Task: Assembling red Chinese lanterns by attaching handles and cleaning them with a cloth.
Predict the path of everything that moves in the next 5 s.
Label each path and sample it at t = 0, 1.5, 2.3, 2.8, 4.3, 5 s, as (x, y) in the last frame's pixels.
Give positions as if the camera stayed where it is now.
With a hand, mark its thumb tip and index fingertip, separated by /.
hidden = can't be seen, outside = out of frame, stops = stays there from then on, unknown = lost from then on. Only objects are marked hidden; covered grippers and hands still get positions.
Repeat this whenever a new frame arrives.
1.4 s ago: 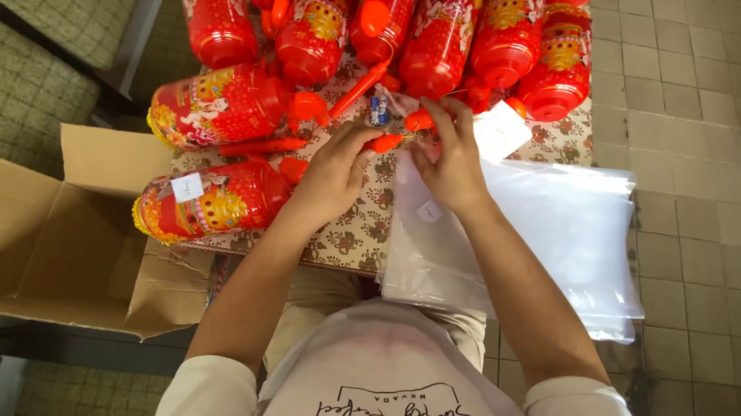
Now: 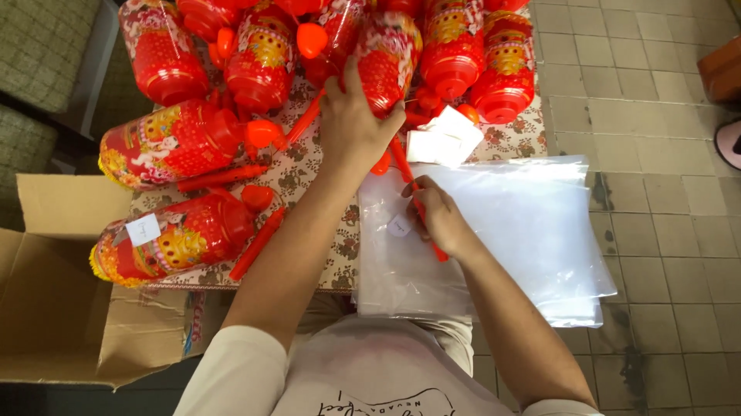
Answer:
red lantern with gold tassel: (386, 64) (308, 152) stops
red handle tube: (427, 222) (408, 205) (400, 207) (394, 203) (403, 156) (405, 159)
red handle cap: (399, 156) (370, 205) (367, 207) (364, 204) (364, 165) (371, 162)
left hand: (400, 105)/(351, 59) (376, 211)/(375, 193) (373, 212)/(370, 200) (373, 210)/(371, 195) (378, 169)/(376, 159) (377, 170)/(371, 161)
right hand: (421, 193)/(408, 199) (388, 214)/(389, 208) (379, 211)/(374, 184) (373, 210)/(380, 194) (385, 166)/(386, 150) (401, 150)/(404, 156)

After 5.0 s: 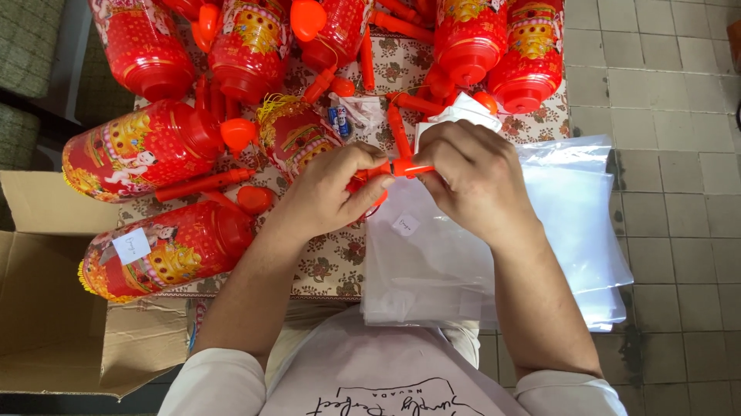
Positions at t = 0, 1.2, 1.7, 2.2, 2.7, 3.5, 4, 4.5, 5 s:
red handle tube: (417, 169) (407, 186) (346, 138) (360, 155) (365, 168) (356, 159) (360, 162) (331, 148) (346, 157)
red handle cap: (377, 171) (402, 162) (444, 203) stops
blue AA battery: (344, 122) (344, 122) (346, 120) (347, 118) (380, 111) (365, 151) (370, 156) hidden hidden
left hand: (385, 180)/(377, 169) (390, 189)/(400, 156) (359, 155)/(361, 143) (359, 168)/(368, 163) (363, 169)/(374, 149) (363, 160)/(363, 145) (365, 163)/(365, 151) (346, 151)/(348, 139) (357, 155)/(359, 138)
right hand: (412, 158)/(416, 167) (388, 201)/(407, 172) (377, 112)/(370, 104) (359, 121)/(349, 121) (382, 114)/(377, 94) (367, 159)/(361, 138) (369, 160)/(361, 142) (355, 115)/(345, 108) (334, 127)/(328, 117)

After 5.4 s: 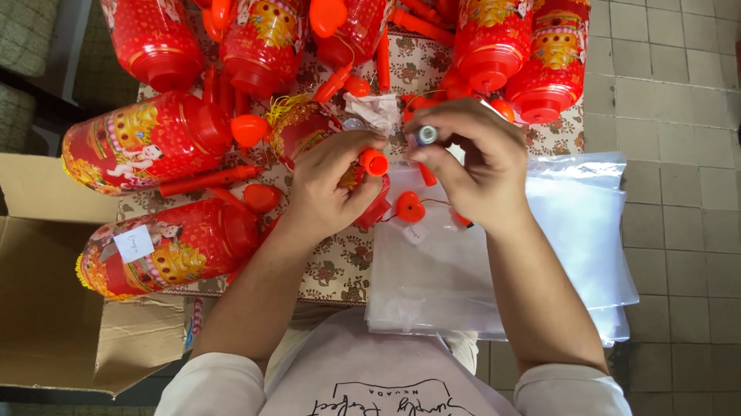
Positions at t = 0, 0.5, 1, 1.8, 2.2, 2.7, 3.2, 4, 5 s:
red handle tube: (373, 164) (384, 168) (383, 169) (394, 179) (392, 184) (449, 169) (490, 153) (449, 165) (447, 168)
red handle cap: (461, 218) hidden hidden hidden hidden hidden (465, 229) (392, 164) (402, 163)
blue AA battery: (424, 136) (420, 156) (429, 172) (428, 196) (414, 200) (498, 191) (540, 162) (415, 169) hidden
left hand: (376, 164)/(381, 144) (384, 164)/(390, 152) (385, 167)/(390, 154) (402, 184)/(405, 162) (400, 183)/(404, 165) (434, 196)/(414, 133) (457, 233)/(465, 235) (405, 177)/(413, 150) (413, 180)/(408, 155)
right hand: (411, 150)/(422, 126) (425, 162)/(415, 134) (407, 168)/(405, 161) (396, 208)/(420, 126) (411, 198)/(407, 187) (446, 183)/(438, 158) (491, 162)/(470, 143) (420, 175)/(430, 155) (422, 184)/(424, 158)

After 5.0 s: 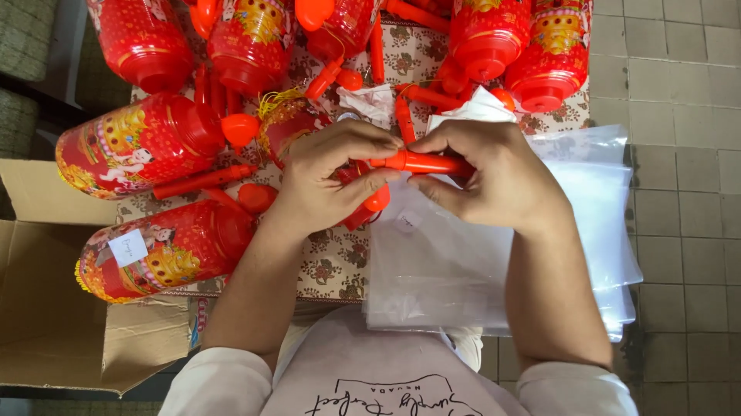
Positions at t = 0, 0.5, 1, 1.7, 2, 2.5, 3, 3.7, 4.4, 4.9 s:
red handle tube: (438, 164) (440, 187) (442, 198) (417, 195) (422, 187) (430, 197) (412, 199) (432, 190) stops
red handle cap: (389, 161) (399, 179) (401, 192) (388, 191) (390, 185) (394, 195) (388, 192) (396, 190) (402, 198) (389, 187)
left hand: (402, 178)/(394, 153) (408, 194)/(407, 169) (404, 208)/(403, 185) (403, 209)/(393, 178) (400, 199)/(406, 168) (397, 207)/(411, 176) (394, 203)/(389, 192) (400, 200)/(411, 181) (399, 210)/(415, 183) (397, 204)/(393, 172)
right hand: (413, 181)/(414, 154) (418, 205)/(426, 167) (414, 230)/(423, 181) (420, 181)/(415, 174) (429, 172)/(427, 165) (417, 210)/(425, 178) (424, 191)/(414, 185) (419, 195)/(422, 176) (425, 209)/(425, 191) (422, 206)/(436, 181)

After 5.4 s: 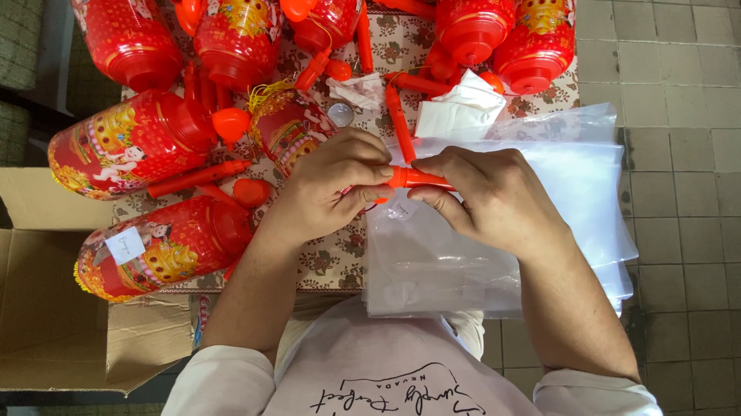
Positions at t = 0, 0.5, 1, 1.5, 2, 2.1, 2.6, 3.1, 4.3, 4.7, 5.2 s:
red handle tube: (426, 178) (430, 182) (412, 186) (430, 190) (426, 189) (423, 190) (436, 184) (431, 183) (437, 227) (444, 241) (434, 259)
red handle cap: (394, 177) (397, 180) (390, 182) (396, 185) (397, 185) (397, 186) (398, 182) (385, 177) (399, 211) (402, 222) (404, 210)
blue AA battery: hidden hidden hidden hidden hidden hidden hidden (402, 180) (433, 238) (445, 255) (425, 286)
left hand: (390, 187)/(384, 180) (399, 188)/(390, 189) (389, 188)/(382, 180) (399, 193)/(389, 201) (396, 187)/(386, 186) (399, 192)/(388, 189) (404, 197)/(403, 170) (395, 187)/(395, 163) (394, 207)/(404, 195) (396, 203)/(401, 202) (401, 196)/(407, 197)
right hand: (415, 191)/(419, 165) (410, 188)/(408, 180) (410, 179)/(404, 168) (408, 195)/(414, 196) (409, 192)/(411, 183) (415, 193)/(414, 178) (412, 192)/(411, 179) (421, 189)/(423, 168) (389, 219)/(398, 196) (392, 226)/(401, 210) (395, 220)/(407, 212)

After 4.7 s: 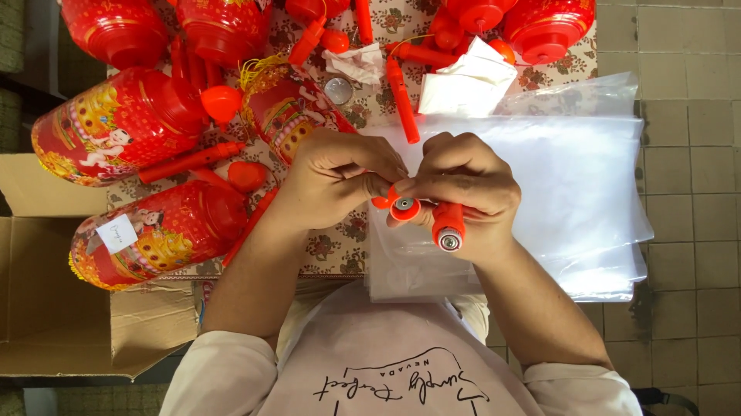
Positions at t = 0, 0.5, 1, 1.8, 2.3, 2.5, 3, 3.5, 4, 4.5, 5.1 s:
red handle tube: (448, 225) (437, 246) (418, 257) (420, 266) (413, 266) (419, 271) (490, 216) (485, 183) (410, 145) (422, 125) (378, 115)
red handle cap: (403, 206) (405, 193) (401, 193) (406, 199) (398, 199) (401, 203) (401, 198) (399, 183) (383, 148) (364, 101) (334, 107)
blue AA battery: (449, 240) (428, 274) (400, 281) (399, 297) (394, 290) (403, 295) (522, 226) (516, 169) hidden hidden (414, 180)
left hand: (396, 186)/(402, 184) (402, 177)/(408, 178) (401, 181)/(409, 175) (397, 182)/(406, 184) (391, 198)/(405, 185) (395, 200)/(403, 194) (394, 193)/(408, 182) (391, 178)/(400, 175) (378, 151)/(378, 133) (364, 110)/(378, 98) (378, 107)/(339, 79)
right hand: (393, 210)/(402, 192) (395, 204)/(408, 196) (403, 198)/(406, 205) (397, 214)/(404, 205) (397, 212)/(397, 198) (405, 216)/(398, 204) (414, 199)/(421, 174) (409, 190)/(424, 169) (429, 163)/(428, 147) (440, 145)/(425, 126) (416, 153)/(397, 155)

